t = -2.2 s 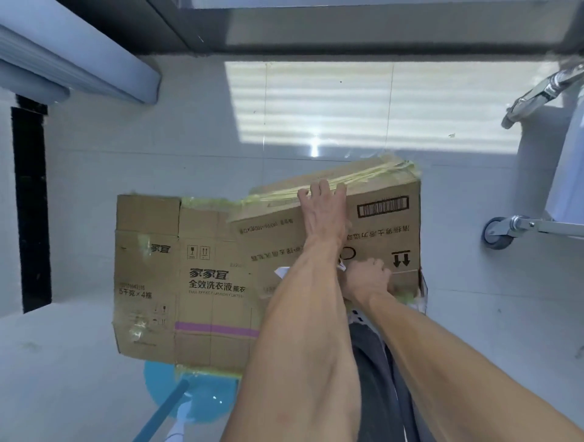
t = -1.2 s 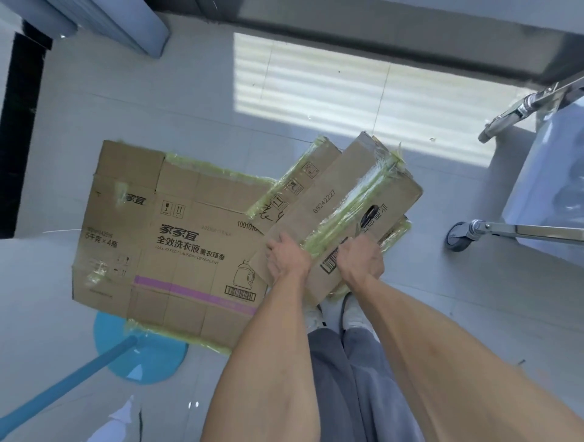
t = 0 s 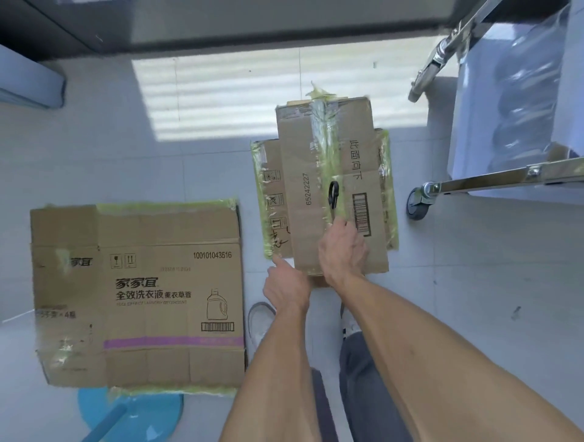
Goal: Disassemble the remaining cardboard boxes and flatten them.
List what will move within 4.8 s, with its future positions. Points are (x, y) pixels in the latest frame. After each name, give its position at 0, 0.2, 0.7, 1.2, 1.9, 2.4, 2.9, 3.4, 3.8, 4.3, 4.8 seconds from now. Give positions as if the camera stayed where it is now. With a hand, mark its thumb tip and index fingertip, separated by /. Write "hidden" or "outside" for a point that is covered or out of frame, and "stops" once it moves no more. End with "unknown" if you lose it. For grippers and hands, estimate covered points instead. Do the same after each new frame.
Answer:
brown CLEAR cardboard box with yellow tape: (326, 187) (326, 186) (318, 175) (317, 172) (325, 181) (330, 190) (334, 210) (335, 220) (337, 216) (340, 210) (341, 211)
black-handled scissors: (333, 204) (363, 170) (330, 105) (323, 121) (330, 169) (336, 235) (338, 274) (358, 313) (364, 271) (358, 284) (357, 279)
left hand: (292, 272)/(282, 268) (285, 222)/(280, 218) (296, 172)/(279, 152) (289, 168)/(279, 136) (306, 238)/(279, 219) (302, 246)/(281, 227) (306, 273)/(292, 278) (301, 278)/(287, 271) (326, 261)/(298, 250) (358, 256)/(296, 244) (328, 271)/(304, 254)
right hand: (335, 227)/(336, 226) (354, 191)/(354, 196) (334, 126)/(331, 125) (328, 137)/(326, 140) (338, 186)/(336, 189) (337, 251)/(334, 256) (341, 291)/(335, 296) (351, 334)/(349, 331) (367, 296)/(366, 289) (362, 307)/(362, 301) (362, 302)/(362, 295)

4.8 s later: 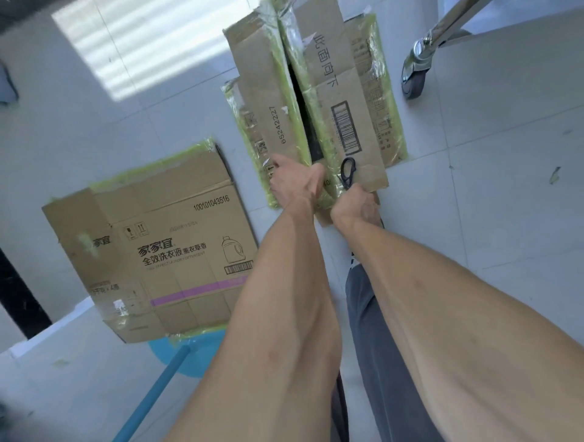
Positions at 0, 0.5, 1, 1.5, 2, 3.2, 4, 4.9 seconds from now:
brown CLEAR cardboard box with yellow tape: (308, 105) (298, 120) (278, 114) (274, 105) (257, 100) (248, 92) (256, 99) (263, 103)
black-handled scissors: (348, 179) (352, 180) (328, 149) (298, 88) (266, 61) (271, 16) (274, 47) (227, 10)
left hand: (309, 176)/(283, 167) (286, 197)/(279, 180) (296, 161)/(264, 163) (252, 69)/(200, 77) (221, 69)/(192, 66) (246, 78)/(247, 55) (250, 91)/(257, 83) (257, 105)/(215, 110)
right hand: (357, 200)/(358, 195) (360, 206)/(363, 199) (339, 165)/(343, 168) (313, 126)/(306, 119) (272, 96)/(272, 88) (265, 27)/outside (270, 64)/(285, 61) (257, 16)/(237, 10)

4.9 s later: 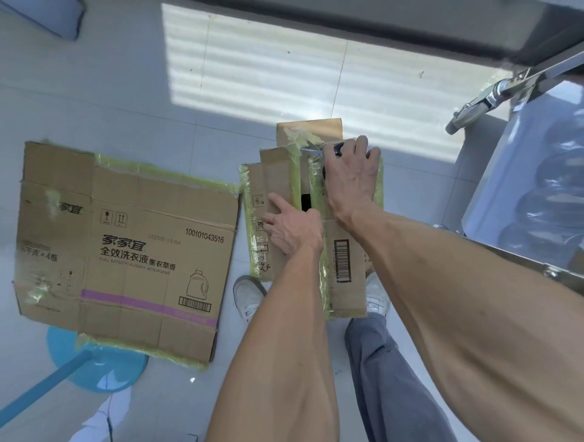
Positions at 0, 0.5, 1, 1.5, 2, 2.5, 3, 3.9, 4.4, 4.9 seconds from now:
brown CLEAR cardboard box with yellow tape: (310, 219) (308, 220) (307, 220) (306, 220) (304, 220) (303, 226) (316, 228) (306, 236) (287, 233) (289, 226)
black-handled scissors: (327, 150) (331, 160) (328, 155) (324, 153) (310, 150) (330, 196) (353, 247) (361, 307) (357, 298) (404, 277)
left hand: (306, 219)/(268, 198) (301, 217)/(267, 198) (300, 220)/(265, 198) (299, 219)/(264, 197) (293, 220)/(264, 196) (252, 230)/(220, 200) (304, 234)/(335, 196) (303, 254)/(334, 231) (266, 257)/(272, 198) (268, 239)/(284, 220)
right hand: (347, 171)/(334, 153) (361, 183)/(345, 158) (357, 178)/(343, 157) (354, 177)/(341, 156) (336, 165)/(323, 160) (324, 207)/(349, 201) (347, 258)/(365, 256) (357, 322)/(367, 316) (352, 320)/(356, 306) (411, 297)/(408, 281)

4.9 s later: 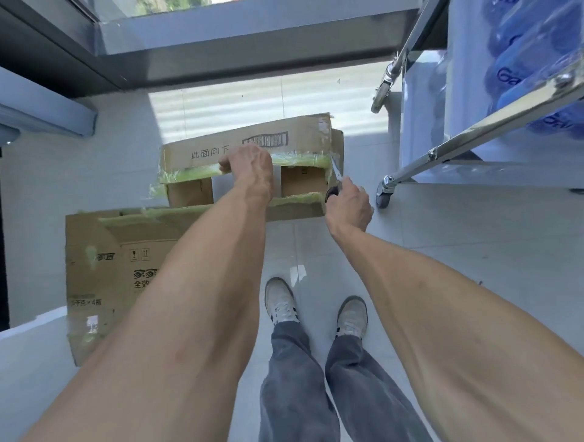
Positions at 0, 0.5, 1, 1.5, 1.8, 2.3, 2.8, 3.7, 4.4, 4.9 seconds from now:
brown CLEAR cardboard box with yellow tape: (251, 169) (262, 131) (272, 105) (268, 119) (267, 114) (265, 113) (266, 111) (268, 107) (274, 115) (322, 128)
black-handled scissors: (336, 183) (348, 120) (332, 97) (346, 92) (330, 72) (328, 56) (331, 49) (323, 63) (263, 89) (252, 118)
left hand: (240, 177)/(248, 168) (274, 115)/(271, 92) (284, 120)/(284, 122) (289, 135)/(287, 131) (295, 118)/(292, 119) (287, 97)/(283, 75) (291, 103)/(286, 74) (256, 90)/(242, 57) (218, 144)/(201, 145) (245, 159)/(245, 160)
right hand: (344, 193)/(341, 187) (349, 152)/(357, 149) (339, 135)/(340, 134) (350, 131)/(357, 129) (337, 110)/(340, 105) (336, 98)/(339, 90) (339, 92)/(340, 86) (324, 108)/(330, 103) (280, 125)/(284, 123) (272, 144)/(277, 144)

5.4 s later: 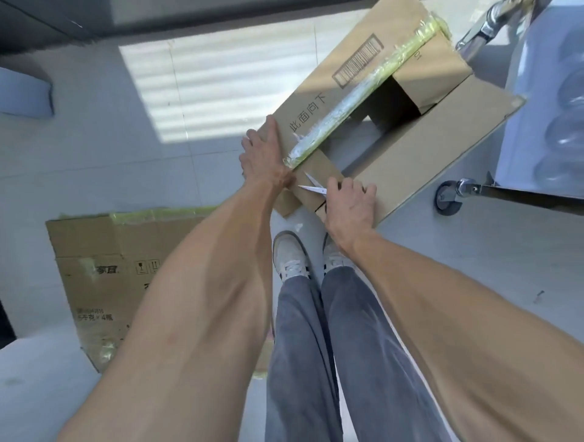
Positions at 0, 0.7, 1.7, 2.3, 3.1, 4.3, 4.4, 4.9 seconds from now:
brown CLEAR cardboard box with yellow tape: (388, 114) (383, 115) (399, 116) (399, 116) (407, 118) (216, 133) (255, 149) (302, 165)
black-handled scissors: (321, 190) (352, 179) outside outside outside outside outside hidden
left hand: (293, 182)/(270, 124) (250, 158)/(263, 182) outside outside (319, 62)/(311, 82) (58, 221)/(55, 221) (95, 244)/(62, 233) (295, 274)/(278, 234)
right hand: (335, 205)/(336, 188) (347, 191)/(358, 192) outside outside (349, 68)/(354, 58) (211, 207)/(204, 212) (281, 267)/(274, 266) (347, 268)/(344, 261)

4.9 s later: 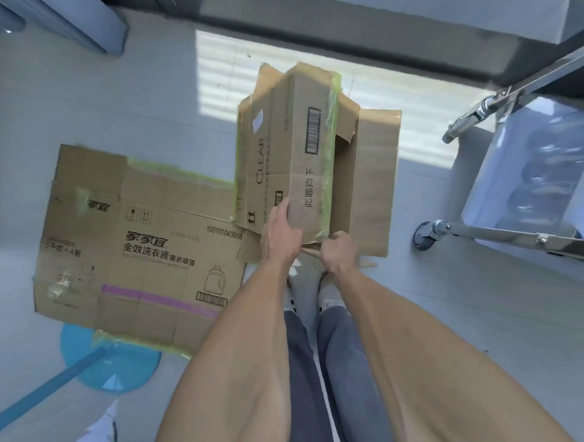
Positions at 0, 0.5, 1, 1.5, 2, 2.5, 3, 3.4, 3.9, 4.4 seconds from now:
brown CLEAR cardboard box with yellow tape: (315, 164) (328, 177) (334, 158) (328, 169) (322, 168) (309, 194) (306, 214) (313, 220) (311, 223) (315, 219)
left hand: (288, 233)/(283, 198) (311, 259)/(319, 243) (341, 229)/(327, 229) (330, 242)/(321, 238) (346, 172)/(322, 159) (333, 215)/(309, 191) (327, 269)/(317, 270) (310, 209)/(310, 202) (325, 206)/(322, 181) (326, 204)/(325, 175)
right hand: (332, 244)/(329, 241) (361, 203)/(366, 220) (370, 196)/(365, 212) (382, 198)/(378, 208) (377, 200)/(370, 215) (406, 212)/(396, 231) (359, 181)/(365, 174) (356, 168)/(358, 188) (348, 186)/(360, 195) (361, 188)/(374, 183)

